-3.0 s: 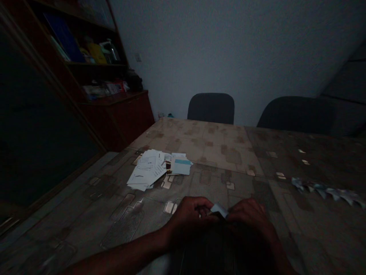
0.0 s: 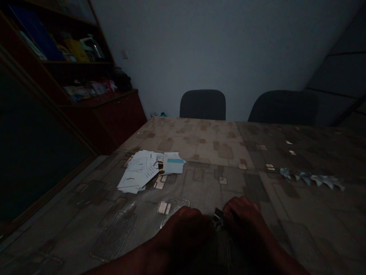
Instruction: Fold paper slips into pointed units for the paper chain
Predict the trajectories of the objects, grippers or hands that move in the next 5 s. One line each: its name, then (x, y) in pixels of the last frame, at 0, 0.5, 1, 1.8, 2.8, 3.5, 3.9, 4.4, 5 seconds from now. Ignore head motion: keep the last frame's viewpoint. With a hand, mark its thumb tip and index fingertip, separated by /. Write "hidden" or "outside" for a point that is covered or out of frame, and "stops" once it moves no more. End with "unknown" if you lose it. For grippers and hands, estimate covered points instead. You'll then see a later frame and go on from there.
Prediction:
left hand: (205, 228)/(202, 235) (208, 237)/(209, 237) (209, 234)/(210, 238) (209, 234)/(213, 235) (208, 243)/(213, 236) (203, 244)/(208, 236) (202, 242)/(206, 238) (207, 239)/(216, 224) (214, 228)/(213, 227)
right hand: (225, 213)/(227, 222) (225, 215)/(222, 209) (238, 217)/(236, 198) (236, 214)/(233, 195) (239, 215)/(232, 194) (231, 215)/(227, 194) (222, 219)/(223, 197) (241, 214)/(231, 192) (228, 220)/(222, 218)

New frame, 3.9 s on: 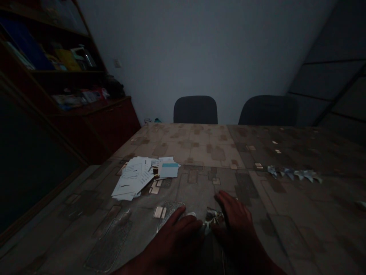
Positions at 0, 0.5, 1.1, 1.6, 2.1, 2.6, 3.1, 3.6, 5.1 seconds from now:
brown and white folded paper slip: (213, 218) (215, 219) (216, 218) (215, 214) (214, 216) (214, 220) (222, 213) (218, 214) (218, 216)
left hand: (198, 242)/(202, 238) (203, 239)/(211, 223) (209, 228)/(209, 226) (207, 221)/(208, 226) (204, 218)/(211, 221) (197, 217)/(204, 220) (203, 210)/(208, 206) (210, 218)/(211, 207) (208, 218)/(211, 207)
right hand: (217, 218)/(217, 196) (234, 212)/(224, 192) (222, 218)/(216, 217) (222, 217)/(216, 219) (220, 216)/(220, 221) (222, 212)/(225, 224) (233, 203)/(236, 217) (229, 206)/(230, 218) (224, 210)/(224, 216)

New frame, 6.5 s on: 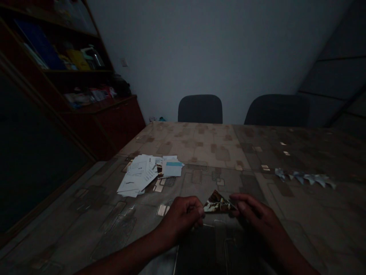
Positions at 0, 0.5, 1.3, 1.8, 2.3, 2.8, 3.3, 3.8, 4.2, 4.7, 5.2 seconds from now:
brown and white folded paper slip: (217, 204) (214, 208) (214, 209) (219, 215) (219, 215) (218, 217) (217, 217) (214, 220) (217, 216) stops
left hand: (206, 210)/(202, 219) (209, 218)/(210, 205) (207, 220)/(213, 200) (207, 226)/(211, 226) (209, 227)/(208, 231) (213, 228)/(212, 215) (214, 229)/(214, 213) (214, 227)/(213, 217) (209, 218)/(210, 217) (214, 220)/(214, 215) (216, 221)/(215, 216)
right hand: (238, 201)/(230, 198) (231, 210)/(226, 208) (231, 210)/(227, 211) (232, 215)/(224, 214) (229, 218)/(226, 217) (228, 223)/(222, 213) (224, 224)/(218, 212) (223, 220)/(223, 219) (226, 216)/(224, 215) (224, 218)/(230, 229) (224, 217)/(232, 225)

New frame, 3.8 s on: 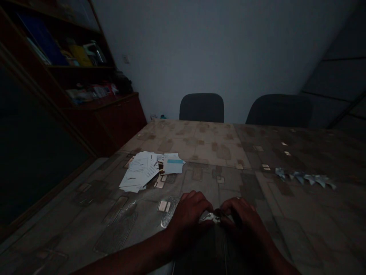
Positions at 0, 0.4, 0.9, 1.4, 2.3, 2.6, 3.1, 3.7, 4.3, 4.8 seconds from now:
left hand: (214, 223)/(213, 214) (209, 215)/(210, 214) (214, 217)/(214, 212) (216, 218)/(215, 212) (210, 221)/(203, 230) (205, 221)/(202, 230) (204, 224)/(206, 224) (207, 219)/(211, 217) (200, 219)/(199, 224) (201, 215)/(199, 219)
right hand: (223, 217)/(223, 216) (226, 213)/(224, 212) (224, 215)/(230, 226) (224, 214)/(232, 222) (231, 221)/(220, 219) (232, 224)/(225, 226) (224, 220)/(226, 229) (222, 214)/(229, 228) (227, 226)/(228, 232) (220, 214)/(228, 225)

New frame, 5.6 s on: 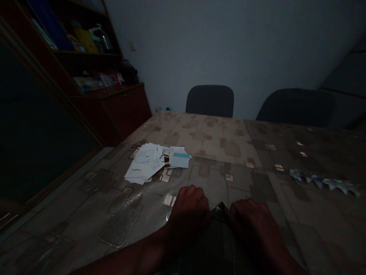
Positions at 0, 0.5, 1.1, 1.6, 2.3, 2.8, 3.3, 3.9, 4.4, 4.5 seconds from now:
left hand: (209, 208)/(204, 211) (205, 207)/(202, 209) (212, 221)/(215, 229) (212, 226)/(222, 223) (210, 221)/(218, 221) (205, 220)/(216, 219) (198, 220)/(207, 218) (215, 221)/(213, 224) (196, 223)/(204, 217) (200, 222)/(207, 216)
right hand: (226, 207)/(235, 222) (226, 208)/(235, 221) (228, 211)/(232, 217) (237, 212)/(232, 214) (244, 226)/(237, 228) (229, 217)/(227, 228) (242, 228)/(238, 232) (241, 223)/(242, 235) stops

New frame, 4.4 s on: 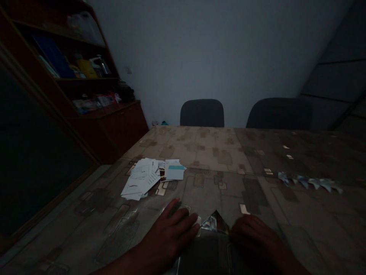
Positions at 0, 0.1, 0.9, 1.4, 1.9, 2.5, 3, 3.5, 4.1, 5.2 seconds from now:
brown and white folded paper slip: (215, 223) (215, 224) (213, 221) (216, 224) (214, 224) (213, 209) (213, 207) (212, 207) (214, 210) (216, 210)
left hand: (191, 235)/(200, 228) (196, 234)/(203, 227) (202, 236)/(205, 234) (195, 232)/(202, 230) (210, 230)/(211, 220) (204, 215)/(205, 221) (203, 213)/(201, 221) (203, 214)/(203, 220) (199, 217)/(204, 223) (203, 211)/(204, 213)
right hand: (236, 232)/(236, 243) (236, 232)/(237, 243) (227, 230)/(235, 240) (233, 234)/(235, 242) (222, 225)/(223, 221) (220, 215)/(219, 217) (225, 212)/(227, 219) (222, 212)/(226, 216) (220, 212)/(229, 223) (225, 207)/(228, 226)

